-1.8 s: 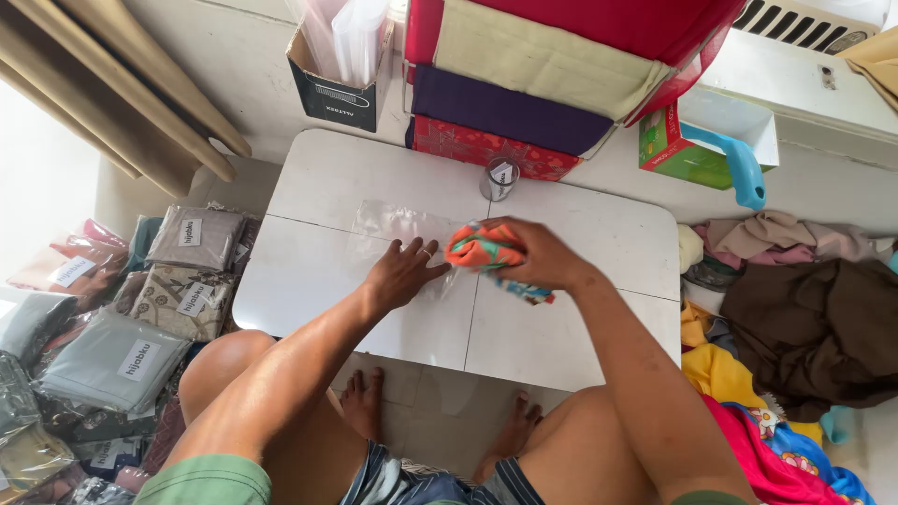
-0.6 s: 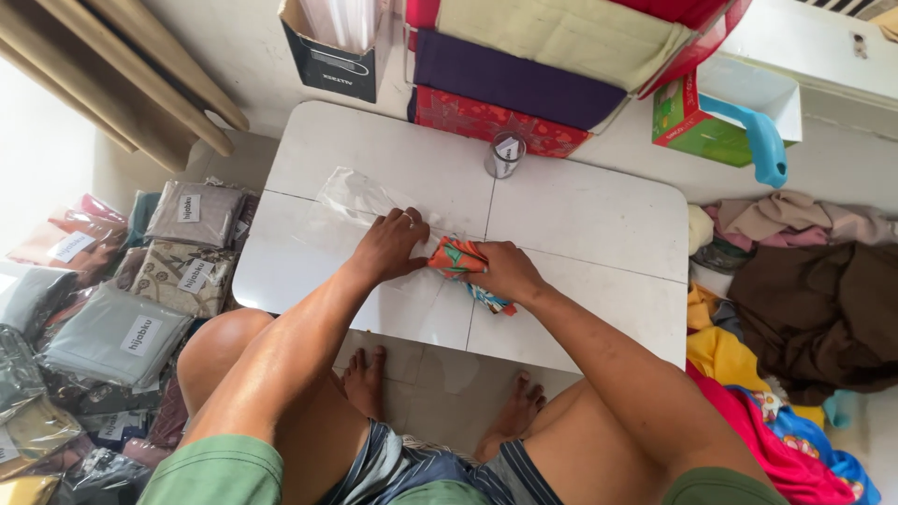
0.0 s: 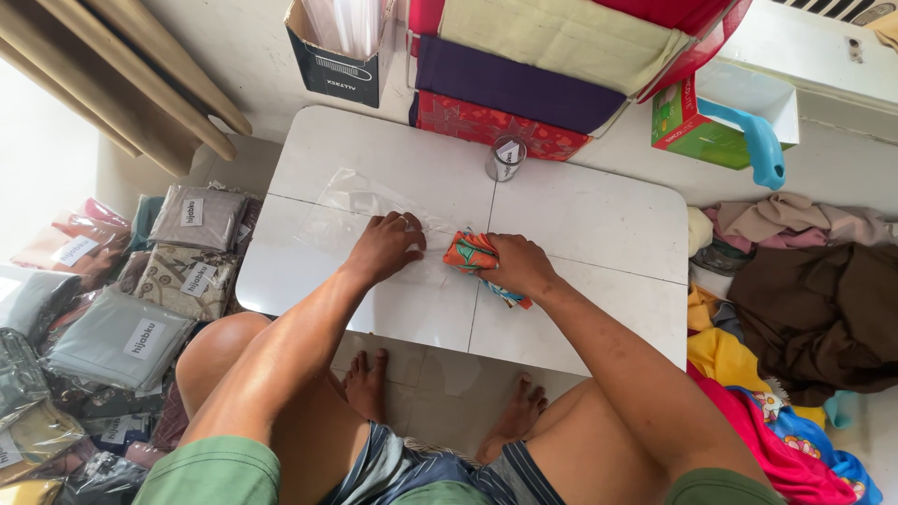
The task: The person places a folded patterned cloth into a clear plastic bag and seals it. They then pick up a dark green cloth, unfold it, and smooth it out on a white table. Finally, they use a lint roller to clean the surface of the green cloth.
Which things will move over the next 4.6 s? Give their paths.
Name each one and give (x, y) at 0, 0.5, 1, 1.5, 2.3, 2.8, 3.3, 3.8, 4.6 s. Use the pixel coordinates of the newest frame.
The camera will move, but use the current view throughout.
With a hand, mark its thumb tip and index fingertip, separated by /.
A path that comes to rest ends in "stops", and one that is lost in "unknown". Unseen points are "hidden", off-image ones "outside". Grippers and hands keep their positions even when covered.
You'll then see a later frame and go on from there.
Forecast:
folded orange and blue patterned cloth: (480, 260) (488, 250) (491, 245) (482, 242) (468, 219) (482, 218) (486, 235) (461, 225) (467, 218)
clear plastic bag: (368, 213) (388, 225) (398, 204) (404, 186) (385, 175) (414, 177) (432, 177) (424, 164) (430, 149)
left hand: (420, 257)/(420, 249) (434, 230)/(435, 227) (451, 220)/(452, 216) (464, 226)/(469, 220) (426, 199)/(441, 187) (428, 198)/(480, 196) (452, 182)/(490, 186) (438, 181)/(476, 178) (454, 188)/(477, 171)
right hand: (483, 275)/(485, 249) (486, 263)/(496, 238) (475, 256)/(511, 200) (467, 266)/(487, 194) (451, 243)/(507, 161) (471, 243)/(511, 148) (497, 199)/(512, 164) (479, 230)/(465, 218) (476, 207)/(490, 156)

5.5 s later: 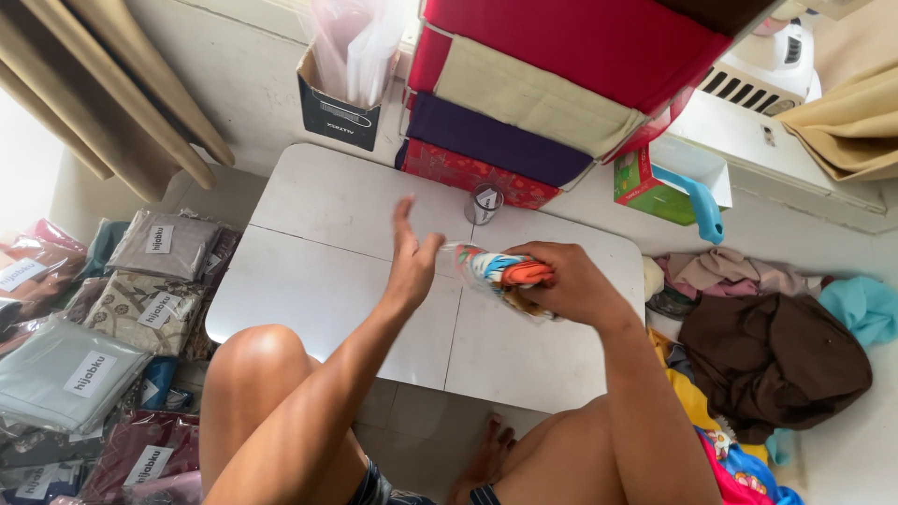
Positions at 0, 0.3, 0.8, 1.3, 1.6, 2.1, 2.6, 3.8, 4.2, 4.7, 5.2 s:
folded orange and blue patterned cloth: (507, 276) (521, 298) (520, 246) (501, 225) (492, 232) (483, 249) (484, 253) (467, 275) (482, 262) (492, 235) (471, 264)
clear plastic bag: (497, 281) (518, 313) (509, 281) (493, 255) (484, 258) (473, 271) (478, 271) (476, 238) (489, 235) (505, 201) (496, 235)
left hand: (444, 236)/(410, 197) (501, 307)/(505, 282) (481, 264)/(485, 222) (468, 239)/(468, 197) (463, 243)/(460, 180) (454, 248)/(458, 229) (455, 245)/(461, 236) (338, 172)/(374, 146) (479, 253)/(473, 224) (483, 278)/(475, 239) (476, 263)/(471, 249)
right hand: (523, 292)/(501, 258) (539, 304)/(532, 256) (558, 247)/(574, 184) (515, 260)/(538, 190) (515, 253)/(534, 199) (514, 274)/(517, 243) (519, 267)/(519, 245) (476, 276)/(480, 242) (486, 264)/(495, 238) (494, 255)/(502, 237) (489, 260)/(492, 239)

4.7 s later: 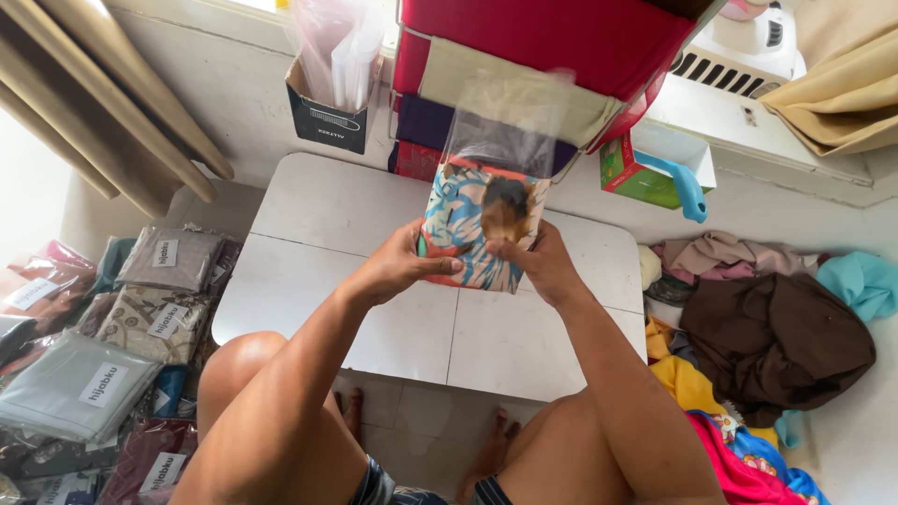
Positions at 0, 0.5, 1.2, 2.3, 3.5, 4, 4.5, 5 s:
folded orange and blue patterned cloth: (481, 227) (463, 257) (421, 304) (411, 297) stops
clear plastic bag: (491, 194) (485, 227) (431, 287) (434, 288) (433, 291) stops
white hijabku label: hidden hidden hidden hidden (475, 276) (470, 275) (450, 282) (452, 282)
left hand: (474, 269)/(465, 233) (467, 255)/(462, 242) (433, 282)/(415, 238) (427, 306)/(428, 276) (406, 288)/(398, 263) stops
right hand: (484, 247)/(492, 229) (480, 252)/(483, 233) (455, 304)/(482, 353) (478, 199)/(478, 201) (498, 271)/(482, 264) (488, 245)/(460, 268) (478, 275)/(461, 269) (459, 289)/(454, 274)

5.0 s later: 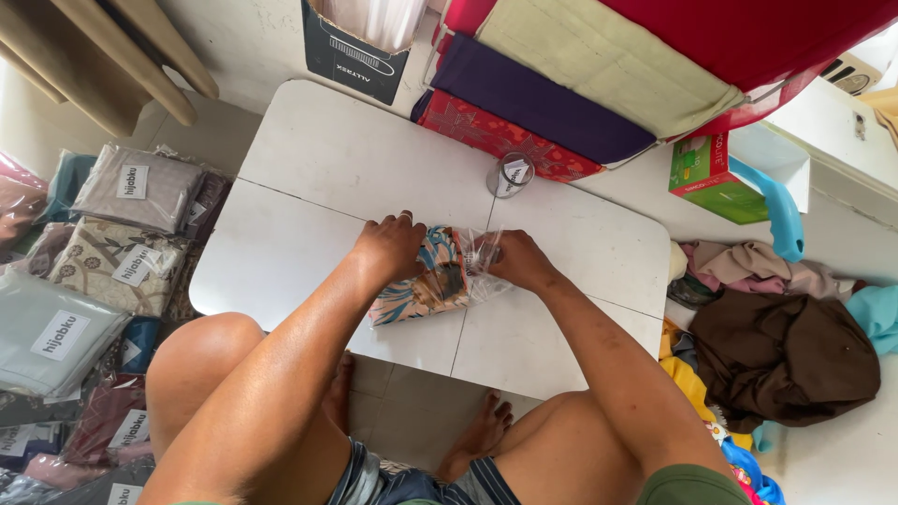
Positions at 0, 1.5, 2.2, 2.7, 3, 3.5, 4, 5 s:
folded orange and blue patterned cloth: (424, 278) (423, 279) (422, 289) stops
clear plastic bag: (441, 274) (441, 275) (433, 284) (433, 284) (434, 284) (431, 288) stops
white hijabku label: (469, 261) (476, 262) (466, 265) (455, 257) (449, 259) (445, 272) (433, 279) (434, 284)
right hand: (476, 270)/(472, 251) (475, 266)/(473, 257) (464, 270)/(467, 263) (456, 270)/(450, 250) (457, 269)/(451, 251) (445, 277)/(446, 271) (439, 282)/(440, 276) (436, 289)/(435, 279)

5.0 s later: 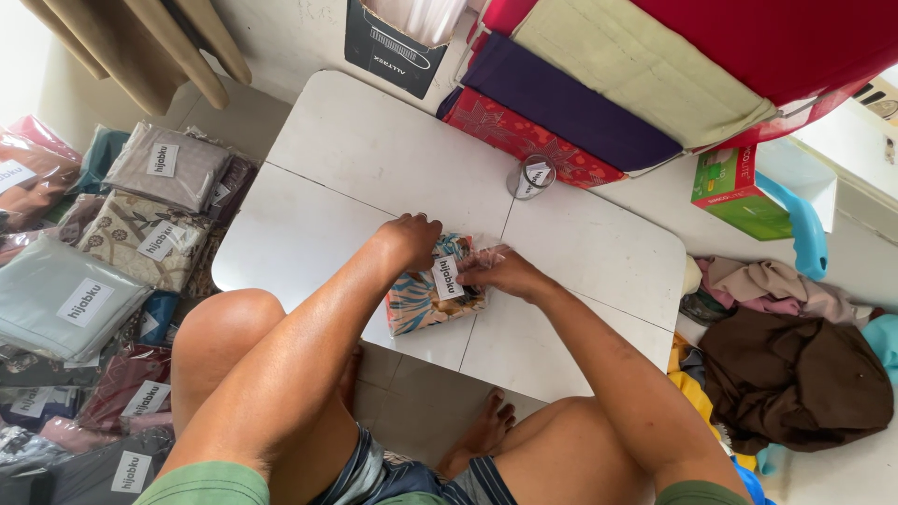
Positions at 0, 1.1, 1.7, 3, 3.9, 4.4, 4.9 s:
folded orange and blue patterned cloth: (436, 289) (428, 295) (513, 252) (508, 255) (499, 278) (498, 278) (489, 262)
clear plastic bag: (445, 285) (441, 282) (517, 247) (516, 243) (509, 251) (498, 278) (489, 262)
white hijabku label: (448, 278) (441, 284) (496, 268) (492, 269) (494, 294) (496, 294) (491, 267)
left hand: (427, 259)/(432, 234) (466, 236)/(463, 238) (494, 235)/(489, 223) (498, 237)/(505, 229) (482, 222)/(486, 195) (503, 287)/(490, 225) (467, 264)/(453, 258)
right hand: (450, 283)/(450, 273) (491, 286)/(497, 278) (552, 271)/(569, 255) (566, 252)/(561, 240) (556, 252)/(598, 225) (527, 301)/(547, 257) (522, 253)/(517, 263)

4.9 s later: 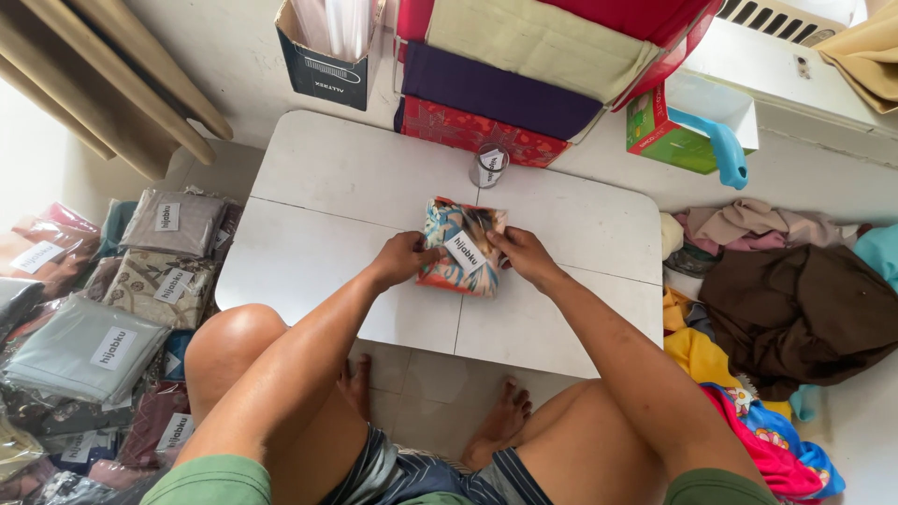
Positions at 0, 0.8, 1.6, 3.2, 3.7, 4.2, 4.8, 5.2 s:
folded orange and blue patterned cloth: (462, 248) (458, 239) (459, 239) (327, 286) (77, 330) outside hidden hidden
clear plastic bag: (462, 248) (458, 239) (459, 239) (327, 286) (77, 330) outside hidden hidden
white hijabku label: (464, 252) (464, 243) (465, 244) (402, 228) (91, 297) hidden hidden hidden
left hand: (441, 253)/(430, 252) (457, 259)/(462, 214) (457, 261)/(462, 219) (392, 190)/(359, 150) (26, 315)/(36, 333) (155, 294)/(139, 280) (479, 247)/(484, 229) (512, 249)/(516, 229)
right hand: (488, 233)/(489, 245) (461, 241)/(471, 204) (460, 243)/(469, 210) (476, 219)/(528, 143) unknown

